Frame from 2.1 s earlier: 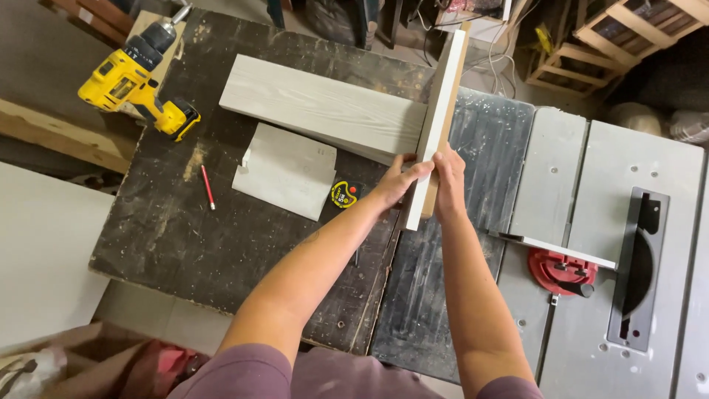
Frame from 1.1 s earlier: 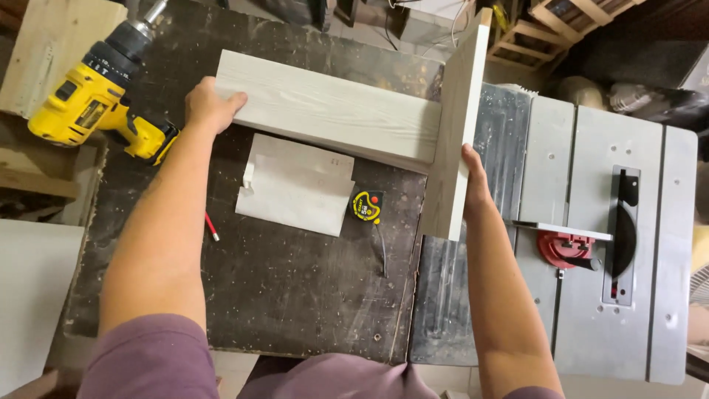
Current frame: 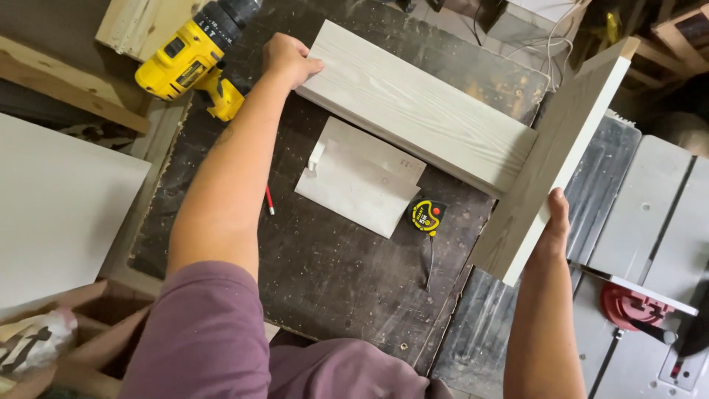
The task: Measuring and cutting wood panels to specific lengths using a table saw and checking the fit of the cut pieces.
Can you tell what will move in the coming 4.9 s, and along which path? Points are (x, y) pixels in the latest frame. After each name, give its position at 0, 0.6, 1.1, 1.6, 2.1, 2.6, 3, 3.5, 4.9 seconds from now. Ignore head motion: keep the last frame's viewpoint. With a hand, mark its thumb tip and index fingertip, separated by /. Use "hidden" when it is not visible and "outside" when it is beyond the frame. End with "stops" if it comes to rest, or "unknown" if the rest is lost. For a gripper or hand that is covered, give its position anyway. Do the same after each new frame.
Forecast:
wide whitish wood-grain panel: (414, 109) (410, 107) (415, 113) (413, 111) (408, 110) (411, 113) (417, 113) (393, 105) (386, 108)
left hand: (324, 66)/(310, 57) (319, 69)/(307, 61) (320, 79)/(313, 67) (327, 115)/(308, 60) (321, 113)/(304, 56) (318, 71)/(314, 63) (319, 68)/(315, 53) (303, 68)/(302, 55) (299, 68)/(297, 53)
right hand: (557, 192)/(524, 185) (576, 214)/(538, 206) (552, 205)/(517, 191) (551, 209)/(515, 200) (548, 211)/(518, 200) (549, 212)/(515, 206) (541, 206)/(515, 201) (551, 200)/(527, 180) (543, 201)/(523, 184)

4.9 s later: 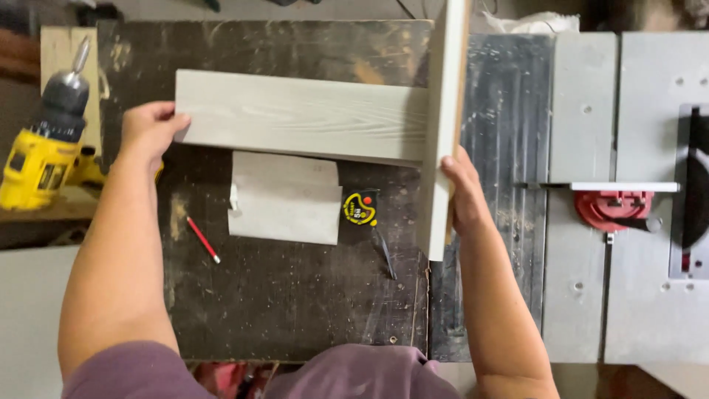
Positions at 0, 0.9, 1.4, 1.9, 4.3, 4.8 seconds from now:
pair of narrow whitish wood panels: (444, 122) (448, 121) (446, 117) (445, 120) (393, 112) (390, 135)
right hand: (444, 162)/(434, 147) (454, 161)/(430, 163) (450, 162)/(427, 156) (451, 160)/(426, 161) (372, 170)/(373, 154) (536, 231)/(566, 218)

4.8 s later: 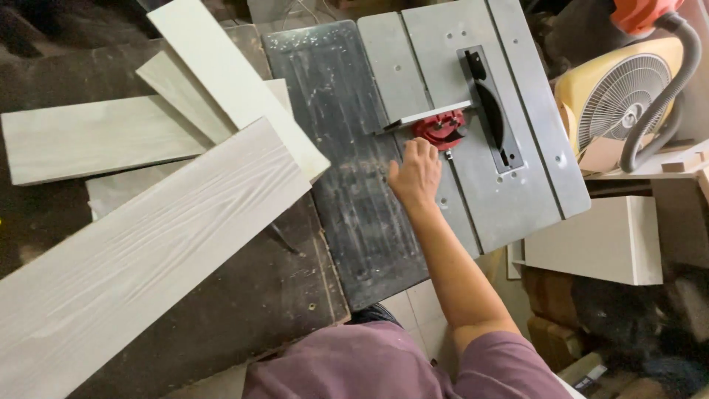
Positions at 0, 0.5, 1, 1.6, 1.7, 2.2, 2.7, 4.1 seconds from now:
wide whitish wood-grain panel: hidden (222, 294) (351, 246) (403, 220) (403, 221) (443, 214) (445, 214) (454, 211)
red miter gauge with metal fence: (439, 129) (451, 152) (482, 242) (486, 241) (484, 242) (488, 241) (487, 243) (491, 238)
right hand: (393, 167)/(406, 148) (434, 183)/(456, 156) (502, 261)/(489, 249) (488, 261)/(490, 247) (487, 260)/(485, 249) (493, 255)/(490, 247) (491, 255)/(486, 249) (476, 261)/(472, 266)

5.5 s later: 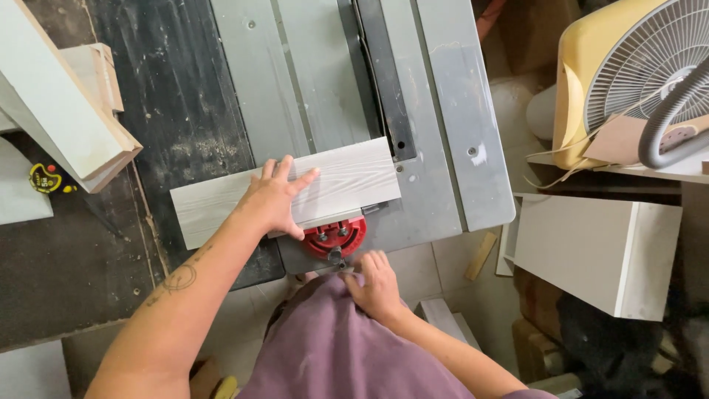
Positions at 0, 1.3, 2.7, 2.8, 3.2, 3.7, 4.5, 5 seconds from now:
wide whitish wood-grain panel: (288, 193) (281, 190) (275, 182) (276, 181) (275, 173) (272, 167) (267, 153) (266, 144)
red miter gauge with metal fence: (333, 236) (334, 227) (334, 219) (333, 218) (331, 212) (330, 206) (325, 193) (325, 187)
left hand: (300, 239)/(313, 173) (300, 235)/(315, 170) (298, 225)/(312, 161) (298, 224)/(312, 159) (297, 217)/(311, 153) (296, 208)/(309, 145) (293, 194)/(307, 130) (290, 186)/(304, 122)
right hand: (347, 273)/(355, 269) (344, 251)/(341, 233) (344, 243)/(340, 225) (342, 242)/(340, 224) (340, 238)/(338, 217) (339, 230)/(336, 211) (335, 216)/(332, 199) (334, 211)/(330, 191)

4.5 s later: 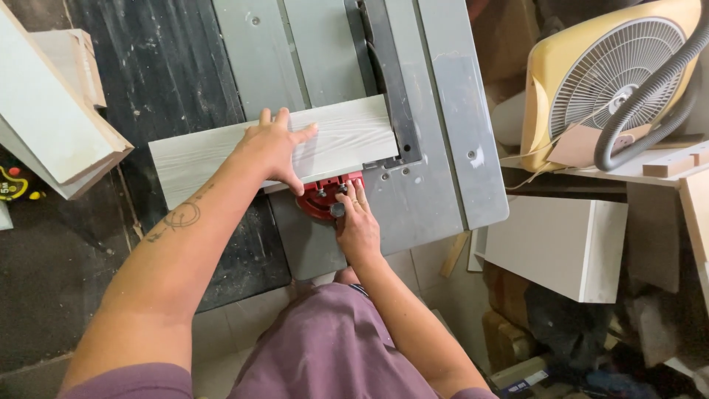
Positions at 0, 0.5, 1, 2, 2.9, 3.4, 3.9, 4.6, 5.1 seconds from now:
wide whitish wood-grain panel: (276, 152) (274, 143) (272, 135) (267, 165) (9, 275) outside outside outside outside
pair of narrow whitish wood panels: (40, 103) (40, 103) (40, 103) (40, 103) (40, 103) outside (2, 30) outside outside
red miter gauge with metal fence: (329, 194) (329, 189) (326, 183) (338, 205) (344, 229) (342, 219) stops
left hand: (303, 194)/(316, 129) (301, 187)/(313, 121) (300, 180)/(311, 116) (291, 217)/(303, 138) (38, 342)/outside outside outside outside outside
right hand: (340, 217)/(338, 199) (339, 212)/(336, 191) (337, 206)/(334, 186) (334, 225)/(342, 210) (252, 275)/(266, 262) (22, 182)/(31, 89) (7, 141)/(65, 82) outside/(33, 92) outside/(6, 89)

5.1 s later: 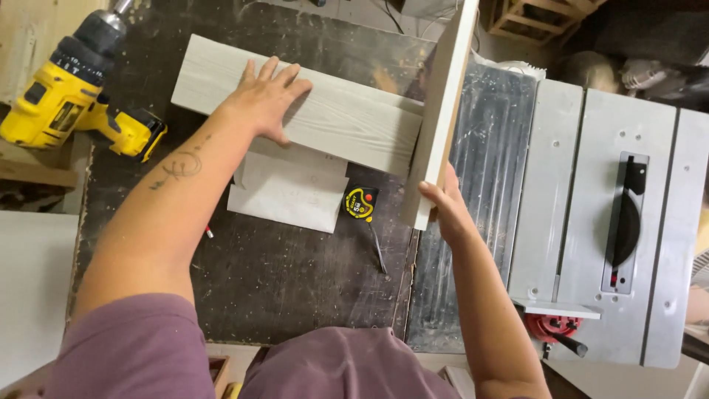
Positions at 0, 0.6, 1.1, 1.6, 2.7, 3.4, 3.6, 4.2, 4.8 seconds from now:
wide whitish wood-grain panel: (299, 105) (303, 108) (311, 107) (314, 109) stops
pair of narrow whitish wood panels: (443, 109) (447, 113) (454, 113) stops
left hand: (287, 149)/(309, 86) (300, 152)/(319, 90) (314, 152)/(331, 87) (225, 88)/(204, 87) (224, 81)/(207, 81) (226, 82)/(203, 78) (226, 81)/(206, 81) (228, 84)/(201, 75) (229, 83)/(202, 72)
right hand: (421, 184)/(426, 156) (436, 151)/(430, 137) (439, 150)/(432, 134) (443, 151)/(432, 139) (445, 150)/(432, 145) (444, 150)/(443, 138) (443, 148)/(443, 135) (445, 150)/(445, 142) (446, 148)/(443, 142)

